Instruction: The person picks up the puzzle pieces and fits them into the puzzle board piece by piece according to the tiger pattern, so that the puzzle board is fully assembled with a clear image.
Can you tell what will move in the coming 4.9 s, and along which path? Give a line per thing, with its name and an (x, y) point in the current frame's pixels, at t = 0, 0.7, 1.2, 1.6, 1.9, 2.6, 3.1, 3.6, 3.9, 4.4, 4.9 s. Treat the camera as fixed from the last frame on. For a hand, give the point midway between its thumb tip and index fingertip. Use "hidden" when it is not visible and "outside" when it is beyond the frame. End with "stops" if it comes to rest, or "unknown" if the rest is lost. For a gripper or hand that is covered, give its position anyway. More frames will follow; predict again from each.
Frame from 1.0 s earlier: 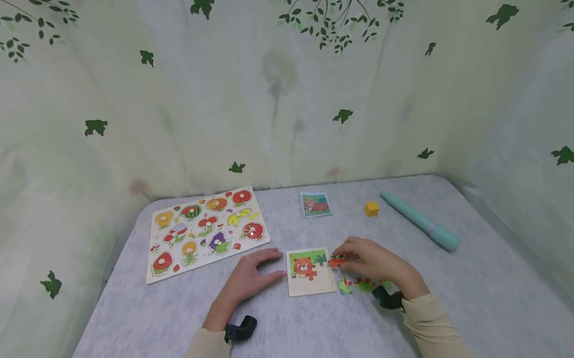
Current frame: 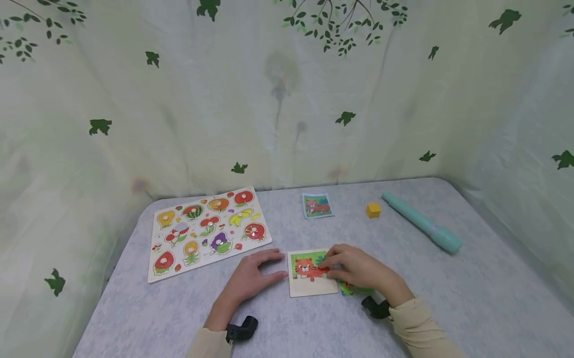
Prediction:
green foliage corner puzzle piece: (346, 288) (346, 288) (346, 288) (346, 288) (346, 288) (346, 288) (346, 288) (345, 287) (342, 285) (338, 282) (332, 282)
right hand: (314, 272) (314, 273) (314, 273) (318, 267) (322, 271) (332, 288) (333, 291) (334, 291) (331, 289) (327, 285) (320, 284)

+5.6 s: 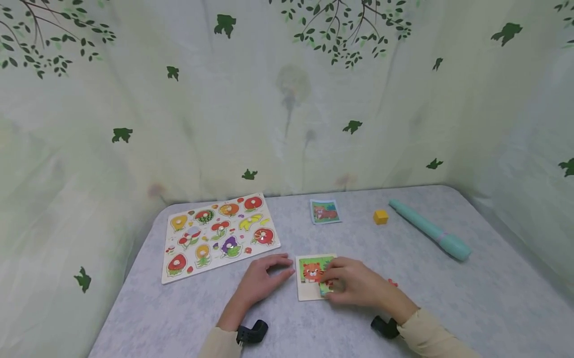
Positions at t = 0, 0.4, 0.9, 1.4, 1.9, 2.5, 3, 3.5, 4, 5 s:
green foliage corner puzzle piece: (326, 288) (317, 287) (308, 287) stops
right hand: (314, 290) (306, 288) (298, 289) (297, 293) (297, 295) (297, 292) (297, 290) (297, 290) (306, 284) (350, 270)

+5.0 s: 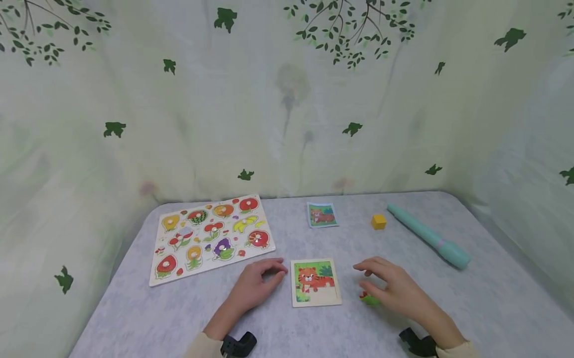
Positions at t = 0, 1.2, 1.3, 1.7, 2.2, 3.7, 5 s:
green and orange paw edge puzzle piece: (370, 298) (369, 296) (369, 296) (368, 294) (364, 290) (333, 283) (315, 293)
right hand: (347, 276) (359, 293) (359, 293) (358, 293) (354, 291) (323, 285) (306, 297)

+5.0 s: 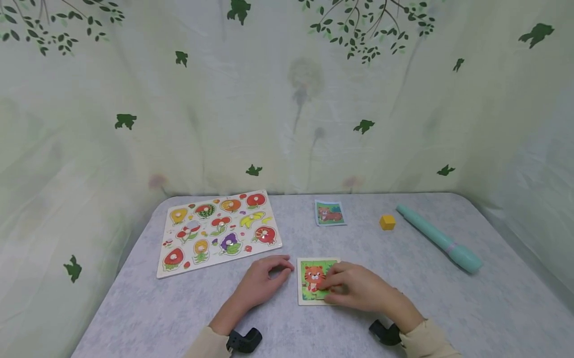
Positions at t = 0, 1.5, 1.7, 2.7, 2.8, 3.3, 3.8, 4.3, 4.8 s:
right hand: (312, 296) (313, 295) (314, 295) (335, 291) (338, 291) (350, 289) (362, 287) (375, 287) (383, 294)

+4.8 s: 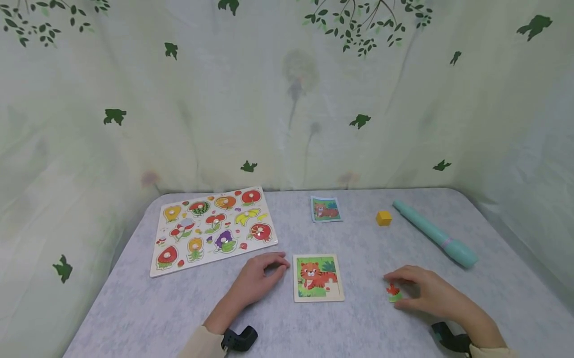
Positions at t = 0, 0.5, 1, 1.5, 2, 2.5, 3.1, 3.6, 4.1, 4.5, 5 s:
orange and green hind leg corner puzzle piece: (394, 292) (393, 292) (393, 291) (388, 287) (380, 282) (367, 274) (355, 268) (345, 276) (335, 286) (332, 289) (331, 290)
right hand: (379, 291) (380, 291) (380, 292) (375, 289) (368, 285) (357, 277) (343, 271) (333, 279) (323, 289) (321, 292) (320, 293)

